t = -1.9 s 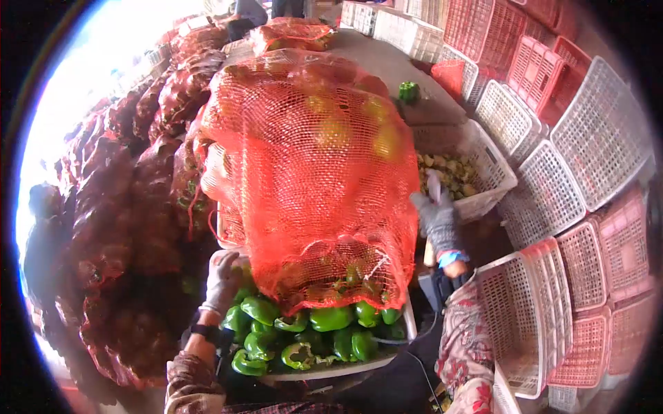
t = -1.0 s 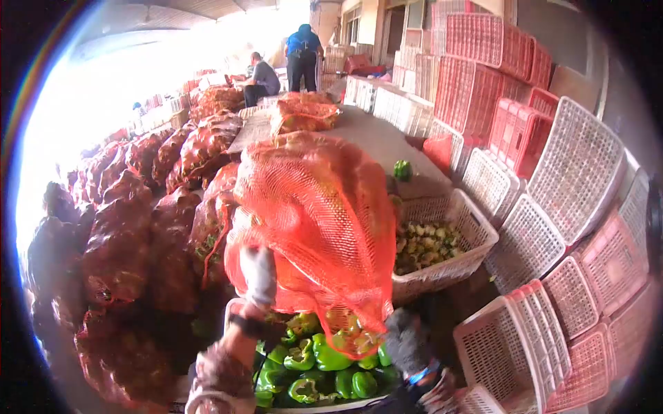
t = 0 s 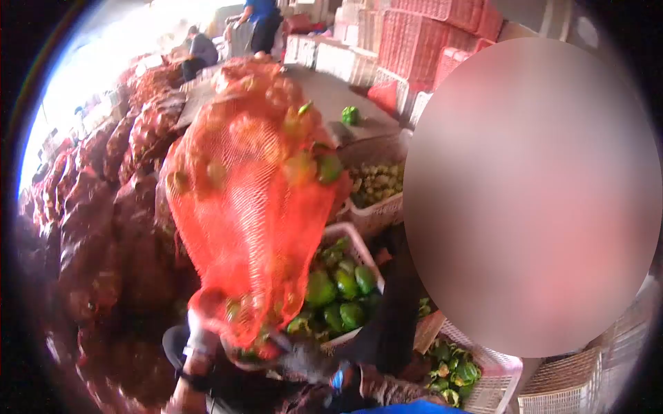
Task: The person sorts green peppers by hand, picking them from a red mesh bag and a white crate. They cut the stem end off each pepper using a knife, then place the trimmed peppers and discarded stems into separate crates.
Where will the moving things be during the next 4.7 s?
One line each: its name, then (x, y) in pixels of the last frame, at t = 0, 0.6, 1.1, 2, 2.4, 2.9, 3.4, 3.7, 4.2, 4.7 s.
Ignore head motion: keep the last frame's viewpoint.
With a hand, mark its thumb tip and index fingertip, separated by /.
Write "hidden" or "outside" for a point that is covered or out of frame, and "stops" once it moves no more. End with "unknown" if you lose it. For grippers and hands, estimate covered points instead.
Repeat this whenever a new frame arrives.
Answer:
red mesh bag of peppers: (254, 197) (267, 183) (273, 183) stops
small curved knife: hidden (366, 186) (387, 221) (314, 327) (326, 348) (335, 315) (330, 326) (394, 278) (367, 298) (358, 268)
green bell pepper: hidden hidden hidden (285, 328) (271, 310) (321, 336) (326, 349) (378, 301) (353, 312) (342, 341)
left hand: (203, 293)/(215, 286) (215, 226)/(223, 215) (302, 274)/(299, 250) (284, 341)/(261, 311) (245, 318)/(265, 298) (337, 359)/(304, 317) (299, 353)/(306, 339) (296, 325)/(272, 290) (326, 321)/(315, 301) (341, 340)/(335, 327)
right hand: (277, 348)/(270, 319) (356, 200)/(352, 194) (375, 223)/(380, 227) (321, 352)/(321, 342) (330, 366)/(330, 353) (320, 365)/(328, 313) (341, 363)/(324, 336) (367, 318)/(370, 295) (346, 328)/(359, 296) (342, 361)/(340, 326)

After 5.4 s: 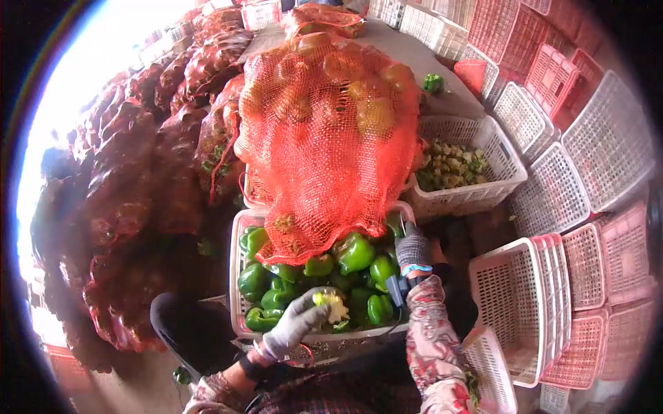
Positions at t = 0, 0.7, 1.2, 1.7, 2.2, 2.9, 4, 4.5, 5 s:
red mesh bag of peppers: (326, 140) (326, 140) (326, 140) (328, 124) (319, 131) (316, 135) (310, 135) stops
small curved knife: (402, 224) (443, 220) hidden hidden hidden (356, 195) hidden hidden (379, 294)
green bell pepper: (330, 306) (382, 197) hidden hidden hidden hidden hidden hidden hidden
large green bell pepper: hidden hidden hidden hidden (368, 117) (368, 117) (381, 111) (336, 163) (330, 297)
left hand: (329, 308)/(336, 291) (377, 205)/(377, 177) (356, 170)/(345, 134) (356, 121)/(347, 123) (234, 143)/(231, 144) (267, 158)/(263, 158) (365, 136)/(365, 118) (342, 189)/(330, 149) (297, 268)/(338, 270)
right hand: (399, 237)/(406, 223) (418, 223)/(421, 219) (391, 162)/(401, 160) (340, 231)/(338, 214) (372, 166)/(368, 156) (351, 207)/(361, 205) (381, 224)/(374, 213) (364, 235)/(378, 212) (343, 320)/(364, 274)

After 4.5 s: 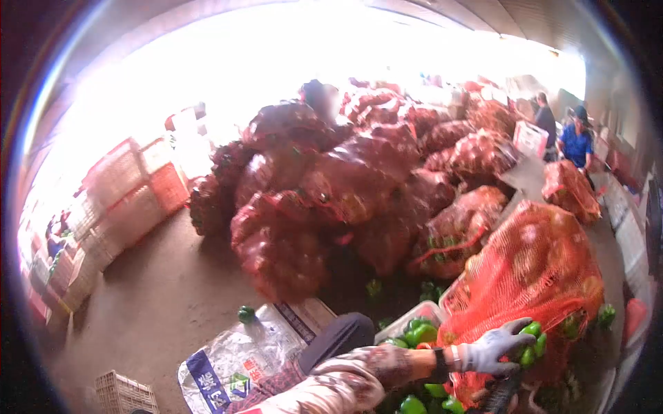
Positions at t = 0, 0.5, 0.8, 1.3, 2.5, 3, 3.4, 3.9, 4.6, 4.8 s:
large green bell pepper: (529, 344) (446, 410) (418, 412) (418, 403) outside outside (422, 401) (422, 413) outside outside
left hand: (514, 359)/(532, 331) (451, 379)/(463, 401) (414, 393)/(435, 406) outside/(431, 379) outside/(415, 411) outside (407, 404)/(431, 388) outside/(431, 399) outside (454, 402)/(460, 411)
right hand: (487, 393)/(507, 387) outside outside/(440, 413) outside outside outside outside outside outside outside

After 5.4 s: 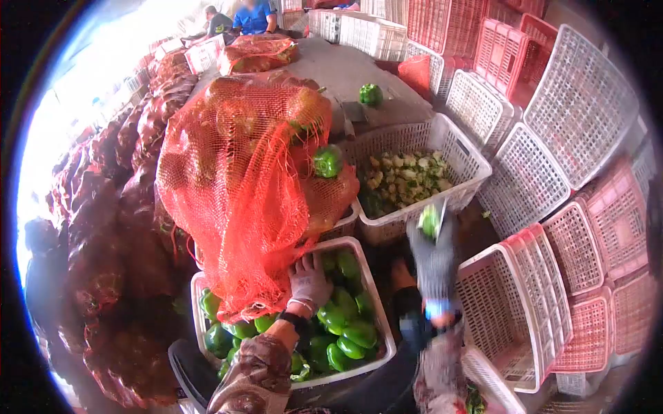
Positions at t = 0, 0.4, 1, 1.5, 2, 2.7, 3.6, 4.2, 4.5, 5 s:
small curved knife: (442, 219) (335, 151) (330, 343) (253, 390) (275, 383) (305, 371) (305, 385) (311, 335) (373, 347) (341, 356)
small green bell pepper: (328, 160) (324, 159) (298, 358) (236, 377) (258, 393) (295, 388) (301, 393) (266, 364) (361, 217) hidden
left hand: (327, 282)/(312, 252) (337, 288)/(335, 267) (304, 382)/(296, 342) (219, 385)/(217, 359) (242, 409)/(234, 376) (263, 373)/(287, 373) (292, 393)/(294, 386) (248, 361)/(262, 350) (342, 241)/(333, 209) (294, 145)/(290, 146)
right hand: (412, 224)/(437, 199) (320, 165)/(335, 139) (314, 364)/(317, 350) (255, 403)/(266, 403) (260, 410)/(268, 378) (293, 395)/(295, 365) (299, 403)/(300, 379) (304, 355)/(318, 323) (356, 360)/(367, 336) (355, 322)/(346, 318)

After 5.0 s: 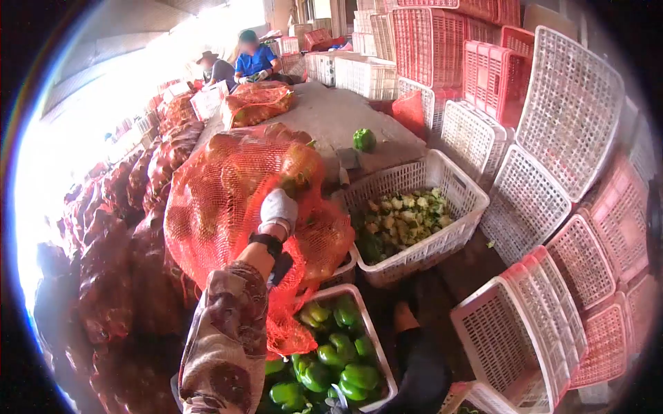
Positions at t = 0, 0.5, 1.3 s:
red mesh bag of peppers: (249, 217) (260, 217) (216, 250)
small curved knife: (340, 397) (349, 385) (330, 385)
green bell pepper: (298, 171) (308, 156) (243, 298)
left hand: (289, 199)/(286, 199) (323, 159)/(309, 148) (227, 304)/(231, 282)
right hand: (353, 366)/(345, 361) (404, 272)/(400, 268) (322, 394)/(330, 367)

